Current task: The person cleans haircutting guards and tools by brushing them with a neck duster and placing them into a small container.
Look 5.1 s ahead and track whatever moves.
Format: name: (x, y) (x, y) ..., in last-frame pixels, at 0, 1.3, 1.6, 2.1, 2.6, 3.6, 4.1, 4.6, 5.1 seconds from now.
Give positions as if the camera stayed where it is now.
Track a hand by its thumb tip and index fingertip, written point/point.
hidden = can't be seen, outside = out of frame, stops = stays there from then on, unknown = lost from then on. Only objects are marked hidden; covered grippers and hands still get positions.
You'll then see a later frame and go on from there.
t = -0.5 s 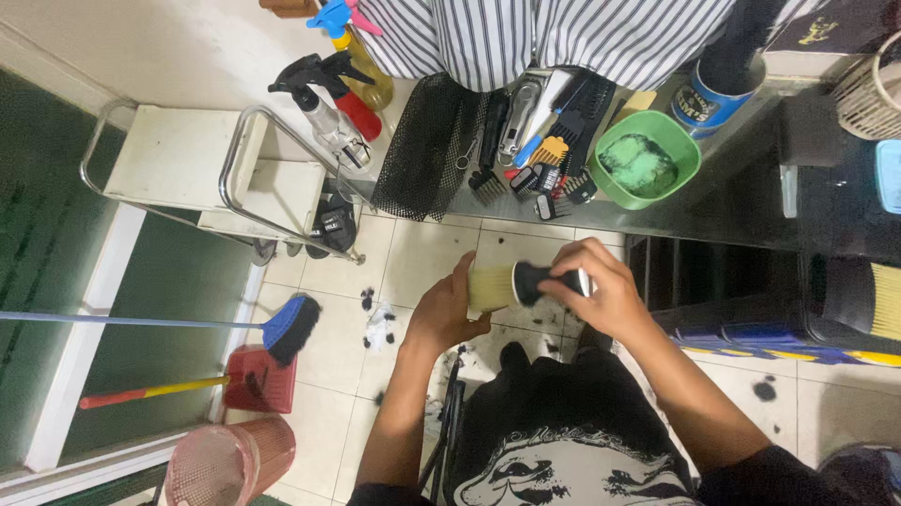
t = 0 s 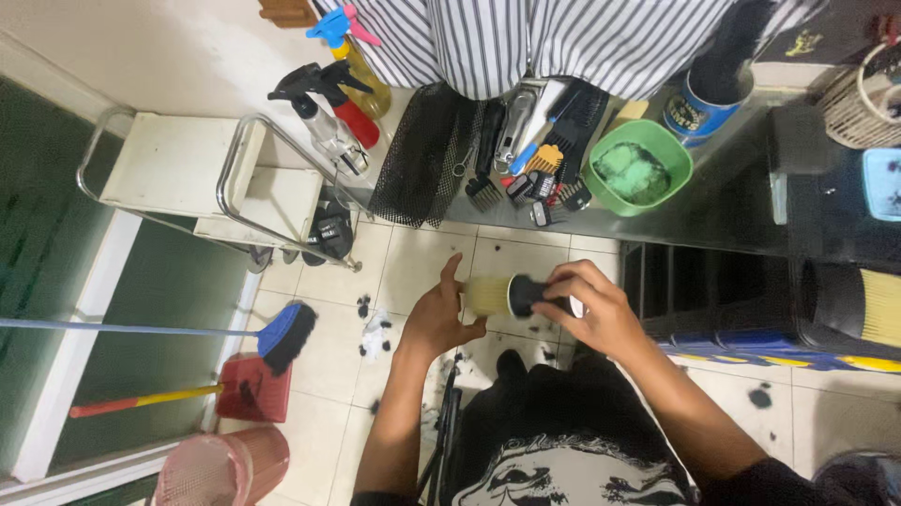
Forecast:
neck duster with black and white handle: (521, 295) (537, 295) (544, 275) (554, 279) (538, 299) (680, 286) (723, 264) (680, 249) (681, 259)
black clipper guard: hidden (489, 308) (498, 312) (501, 306) (520, 282) (553, 241) (563, 229) hidden hidden
green plastic bowl: (638, 167) (638, 167) (638, 167) (638, 167) (638, 167) (638, 167) (638, 167) (634, 191) (671, 187)
left hand: (483, 325)/(456, 250) (492, 337)/(478, 264) (496, 337)/(484, 266) (499, 333)/(485, 264) (473, 300)/(488, 278) (554, 261)/(543, 230) (554, 248)/(547, 215) (568, 190)/(561, 189) (591, 183)/(583, 189)
right hand: (537, 304)/(548, 287) (542, 311)/(550, 276) (543, 296)/(558, 266) (556, 288)/(575, 262) (562, 307)/(575, 288) (702, 284)/(720, 273) (748, 263)/(768, 249) (699, 237)/(708, 224) (700, 243)/(706, 231)

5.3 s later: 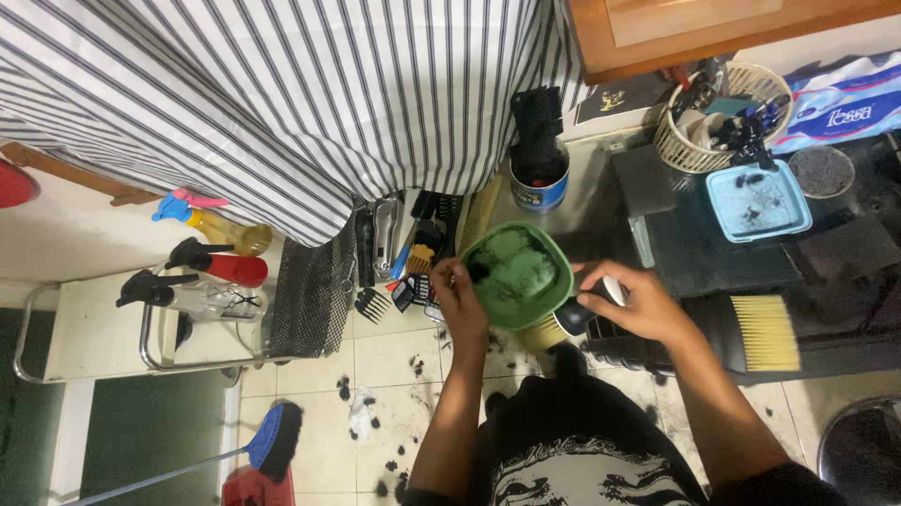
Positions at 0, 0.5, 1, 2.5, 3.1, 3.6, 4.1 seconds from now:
neck duster with black and white handle: (572, 315) (506, 292) (475, 375) (548, 329) (544, 338) (584, 313) (596, 345)
green plastic bowl: (517, 275) (476, 316) (455, 362) (510, 325) (512, 317) (540, 321) (556, 323)
left hand: (459, 267)/(460, 261) (434, 307)/(432, 294) (419, 337)/(416, 317) (477, 300)/(467, 283) (481, 306)/(465, 281) (528, 320)/(505, 293) (538, 322)/(515, 296)
right hand: (585, 298)/(587, 288) (514, 313)/(529, 301) (486, 377)/(498, 369) (556, 329)/(569, 327) (555, 329)/(567, 325) (596, 322)/(611, 319) (602, 331)/(614, 328)

